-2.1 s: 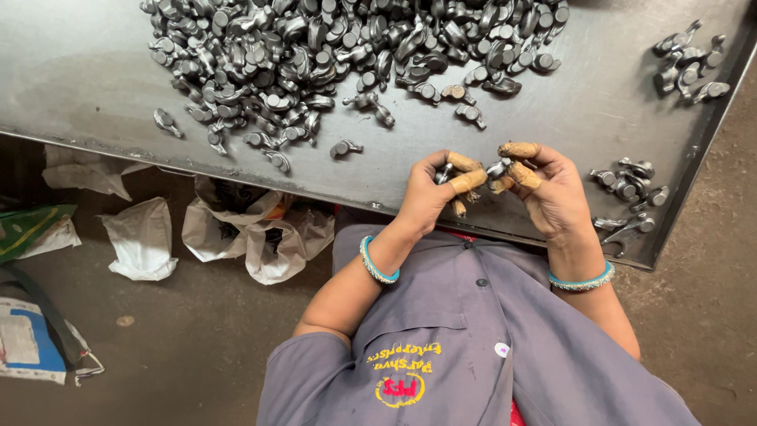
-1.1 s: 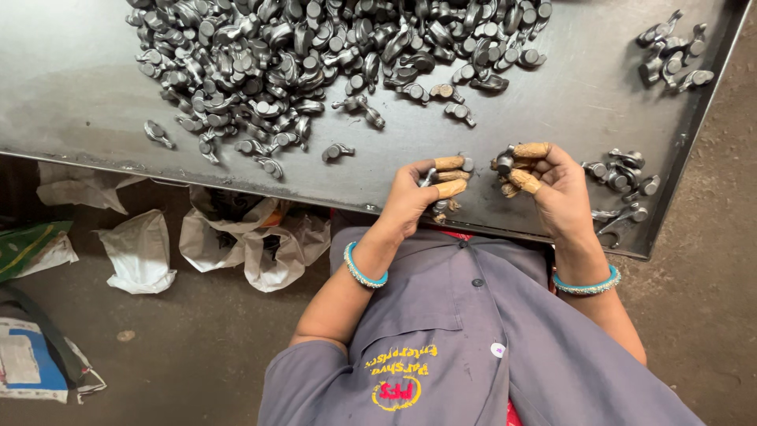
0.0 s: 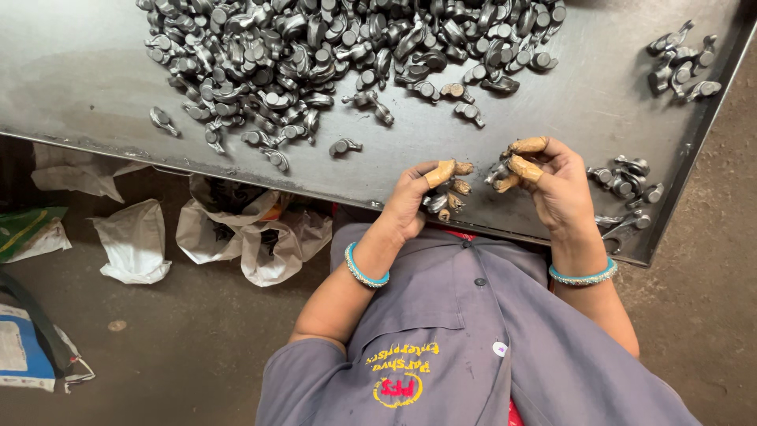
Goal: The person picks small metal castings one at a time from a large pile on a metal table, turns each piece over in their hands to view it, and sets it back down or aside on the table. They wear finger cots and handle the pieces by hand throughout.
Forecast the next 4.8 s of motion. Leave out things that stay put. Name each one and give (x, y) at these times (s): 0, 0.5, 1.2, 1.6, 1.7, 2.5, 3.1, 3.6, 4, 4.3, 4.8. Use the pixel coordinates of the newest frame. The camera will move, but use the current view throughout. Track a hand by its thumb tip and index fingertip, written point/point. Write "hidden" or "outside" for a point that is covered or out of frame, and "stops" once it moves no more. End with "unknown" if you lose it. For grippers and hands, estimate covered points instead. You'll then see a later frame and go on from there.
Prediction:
handful of metal castings: (435, 201) (443, 197) (432, 204) (431, 203) (433, 199) (431, 207) (434, 184) hidden hidden hidden hidden
rusty metal casting: (455, 91) (455, 91) (490, 136) (492, 165) (466, 193) (451, 202) hidden hidden hidden hidden hidden
small grey metal casting: (468, 112) (468, 111) (453, 140) (453, 140) (453, 140) (479, 155) (568, 184) hidden hidden hidden hidden
small grey metal casting: hidden hidden hidden hidden hidden hidden hidden hidden hidden (481, 168) (508, 183)
left hand: (446, 168)/(463, 167) (438, 160)/(469, 172) (431, 170)/(461, 184) (430, 166)/(464, 177) (428, 165)/(465, 172) (428, 175)/(463, 182) (427, 140)/(467, 145) unknown
right hand: (518, 158)/(517, 150) (458, 125)/(464, 101) (499, 137)/(495, 116) (504, 158)/(493, 148) (483, 163)/(478, 153) (497, 148)/(490, 137) (575, 177)/(581, 164) (531, 135)/(554, 103) (467, 89)/(495, 63) (482, 153)/(499, 140) (530, 184)/(536, 161)

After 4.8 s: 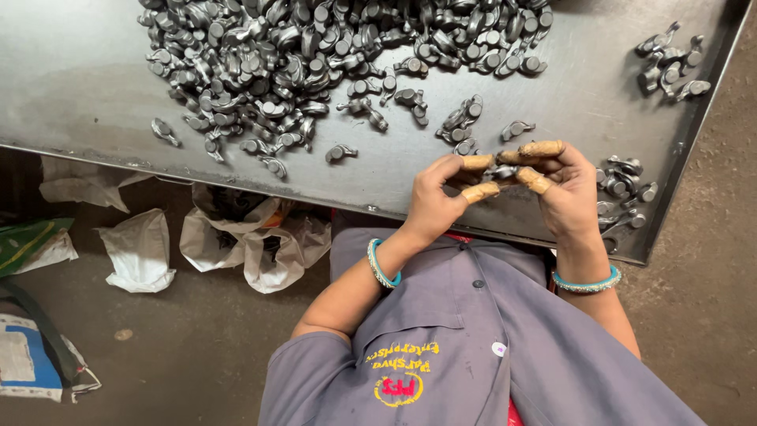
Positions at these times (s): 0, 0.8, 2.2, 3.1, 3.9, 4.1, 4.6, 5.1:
small grey metal casting: (502, 172) (473, 160) hidden hidden hidden hidden hidden hidden
handful of metal castings: hidden hidden (420, 161) (450, 177) (409, 179) (415, 181) (432, 185) (423, 160)
small grey metal casting: hidden hidden (471, 173) (549, 174) hidden hidden hidden hidden
small grey metal casting: hidden hidden (463, 146) (482, 166) (471, 168) (487, 165) hidden hidden
small grey metal casting: hidden hidden hidden hidden (454, 133) (454, 133) (454, 133) (471, 162)
left hand: (492, 189)/(485, 161) (461, 167)/(471, 172) (445, 162)/(447, 145) (477, 178)/(473, 166) (412, 137)/(438, 146) (422, 142)/(445, 150) (432, 149)/(455, 155) (449, 159)/(442, 113)
right hand: (523, 172)/(529, 150) (509, 161)/(511, 135) (474, 188)/(471, 168) (565, 171)/(543, 158) (483, 176)/(484, 159) (492, 171)/(502, 153) (474, 158)/(469, 138) (476, 178)/(483, 158)

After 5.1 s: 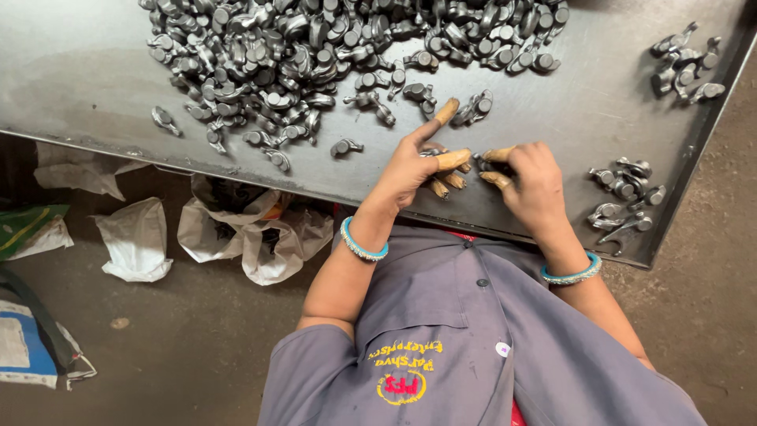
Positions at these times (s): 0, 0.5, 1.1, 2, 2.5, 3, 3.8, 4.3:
handful of metal castings: (433, 157) (445, 169) (441, 178) (412, 180) outside (303, 82) (384, 213) (415, 214)
small grey metal casting: (481, 161) (537, 165) (532, 164) hidden hidden hidden hidden hidden
small grey metal casting: (462, 115) (478, 127) (480, 140) (472, 148) (475, 142) (440, 152) (455, 195) hidden
left hand: (461, 158)/(454, 110) (462, 177)/(463, 132) (458, 183)/(459, 146) (415, 146)/(425, 157) outside unknown
right hand: (486, 177)/(494, 157) (551, 170)/(528, 156) (545, 166)/(527, 154) (471, 165)/(482, 136) (456, 154)/(467, 133) (425, 158)/(433, 143) (459, 202)/(471, 186) (453, 191)/(451, 179)

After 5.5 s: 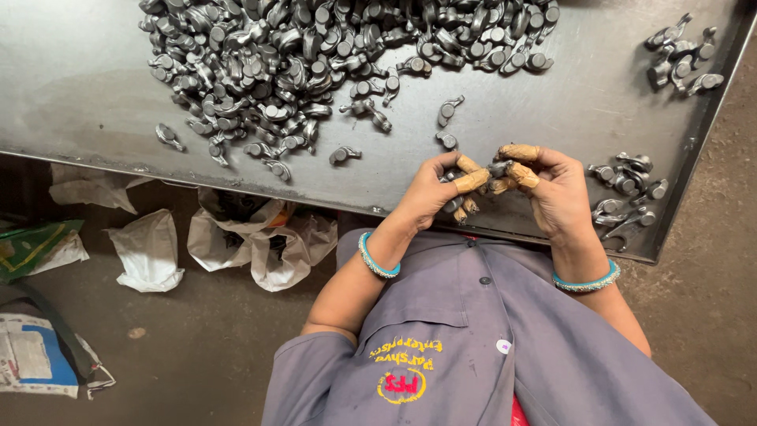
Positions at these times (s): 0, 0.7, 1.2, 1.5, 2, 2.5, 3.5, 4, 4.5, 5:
handful of metal castings: (453, 193) (412, 184) (427, 190) (434, 194) (450, 163) hidden hidden hidden hidden hidden
small grey metal casting: (446, 141) (448, 141) (504, 144) (503, 155) (463, 153) hidden hidden hidden hidden hidden
small grey metal casting: hidden hidden hidden hidden hidden hidden (286, 159) (286, 159) (362, 186) (455, 163)
small grey metal casting: hidden hidden hidden hidden hidden hidden hidden (497, 166) (494, 167) (544, 178)
left hand: (479, 178)/(479, 177) (418, 152)/(434, 141) (442, 159)/(455, 139) (451, 164)/(465, 147) (437, 135)/(471, 133) outside (380, 173)/(354, 116) (443, 154)/(455, 104) (371, 201)/(350, 164) (461, 182)/(450, 150)
right hand: (514, 167)/(507, 153) (455, 128)/(434, 116) (521, 137)/(514, 124) (520, 144)/(513, 134) (493, 147)/(495, 119) (467, 144)/(469, 109) (400, 137)/(365, 99) (516, 147)/(524, 132) (492, 178)/(511, 169) (555, 174)/(539, 166)

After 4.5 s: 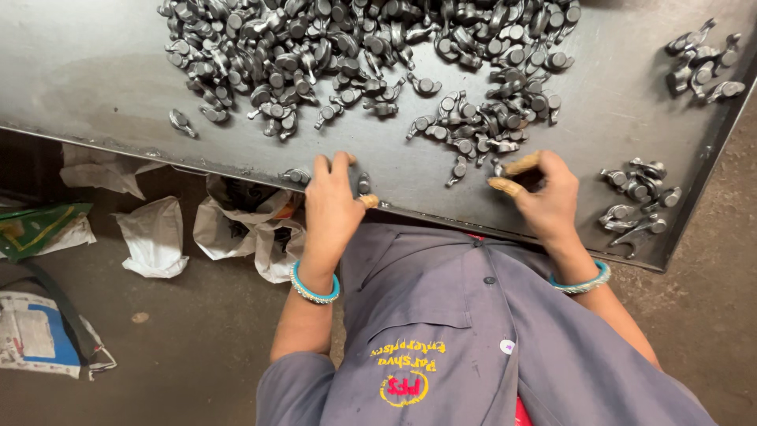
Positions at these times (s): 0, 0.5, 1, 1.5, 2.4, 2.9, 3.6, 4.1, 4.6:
small grey metal casting: (363, 183) (458, 165) hidden hidden hidden hidden hidden hidden hidden
small grey metal casting: (498, 170) (547, 184) (547, 180) hidden hidden hidden hidden hidden hidden
handful of metal castings: hidden hidden hidden (451, 184) (446, 184) (435, 178) (431, 179) (435, 181) (456, 186)
small grey metal casting: hidden hidden hidden (500, 143) (520, 166) hidden hidden hidden hidden
small grey metal casting: hidden hidden hidden hidden (481, 137) (487, 150) (496, 167) (520, 163) hidden
left hand: (371, 199)/(352, 161) (463, 184)/(453, 151) (469, 139)/(454, 113) (449, 143)/(474, 165) (448, 149)/(469, 165) (438, 151)/(448, 153) (435, 154)/(445, 153) (438, 157)/(445, 152) (450, 151)/(475, 165)
right hand: (495, 181)/(515, 174) (560, 181)/(544, 172) (561, 179)/(538, 167) (501, 159)/(514, 139) (536, 171)/(523, 160) (487, 149)/(469, 135) (491, 173)/(506, 151) (538, 162)/(513, 156) (499, 149)/(503, 135)

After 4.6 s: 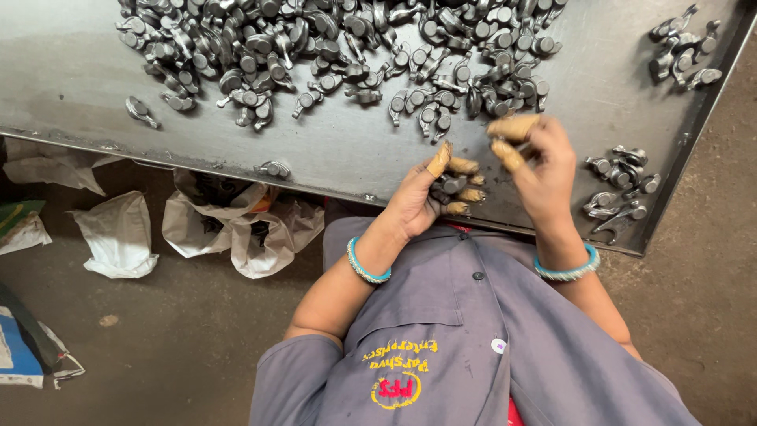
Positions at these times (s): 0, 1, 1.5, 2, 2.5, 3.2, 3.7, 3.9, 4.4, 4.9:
handful of metal castings: (448, 187) (445, 185) (446, 185) (450, 175) (449, 172) (451, 176) (461, 176) (462, 180) (459, 174) (457, 169)
small grey metal casting: hidden hidden hidden hidden hidden hidden (483, 166) (533, 147) stops
left hand: (442, 151)/(468, 165) (450, 151)/(473, 154) (445, 149)/(473, 158) (440, 143)/(474, 142) (433, 142)/(463, 134) (423, 131)/(476, 143) (431, 135)/(482, 159) (432, 132)/(488, 162) (426, 128)/(478, 157) (422, 125)/(480, 146)
right hand: (495, 149)/(499, 134) (545, 136)/(516, 130) (487, 151)/(501, 125) (468, 190)/(485, 163) (460, 188)/(472, 163) (470, 194)/(477, 162) (489, 171)/(499, 145) (547, 152)/(537, 124) (551, 157)/(547, 135) (550, 157)/(549, 137)

